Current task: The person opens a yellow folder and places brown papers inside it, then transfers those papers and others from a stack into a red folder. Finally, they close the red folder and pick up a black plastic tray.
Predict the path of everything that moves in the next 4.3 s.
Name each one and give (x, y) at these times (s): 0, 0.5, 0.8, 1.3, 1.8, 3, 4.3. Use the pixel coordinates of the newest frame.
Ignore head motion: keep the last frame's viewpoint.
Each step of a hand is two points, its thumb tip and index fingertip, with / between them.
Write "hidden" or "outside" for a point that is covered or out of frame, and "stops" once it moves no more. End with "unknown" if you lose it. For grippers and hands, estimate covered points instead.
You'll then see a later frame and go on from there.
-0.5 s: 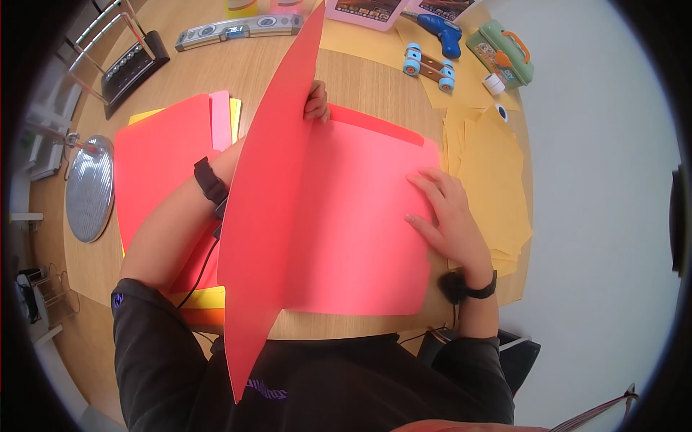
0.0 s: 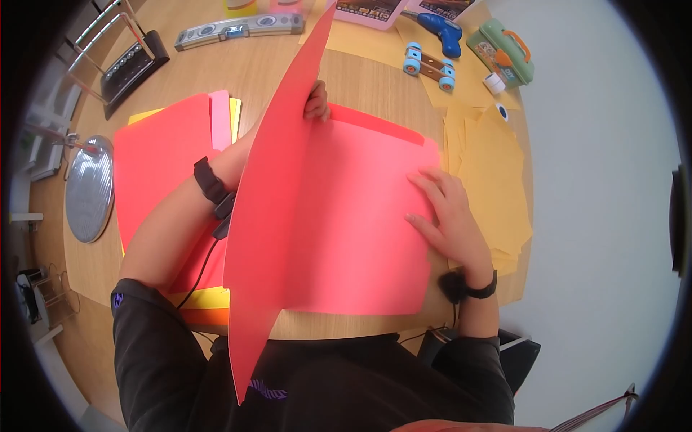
left hand: (305, 64)/(304, 108) (315, 76)/(301, 105) (305, 64)/(303, 107) (306, 64)/(304, 107) (306, 64)/(303, 108) (309, 65)/(303, 109) (322, 80)/(304, 104)

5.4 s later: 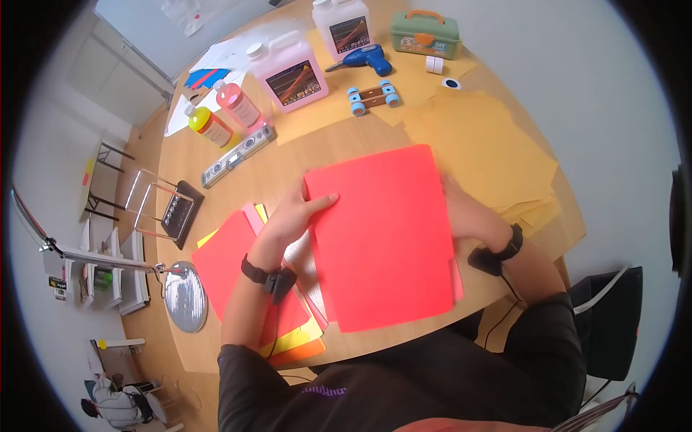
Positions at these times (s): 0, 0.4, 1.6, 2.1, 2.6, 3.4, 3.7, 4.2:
red folder: (383, 238) (279, 231) (263, 286) (263, 259) (253, 262) stops
left hand: (334, 191)/(326, 168) (208, 210)/(195, 184) (239, 331)/(218, 320) (287, 330)/(250, 308) (310, 265)/(292, 222) (337, 189)/(322, 178) (328, 182)/(318, 183) (301, 168)/(311, 189)
right hand: (420, 216)/(409, 185) (416, 215)/(406, 176) (414, 219)/(402, 183) (417, 218)/(405, 183) (415, 219)/(404, 184) (413, 219)/(400, 185) (407, 217)/(393, 179) (411, 195)/(402, 168)

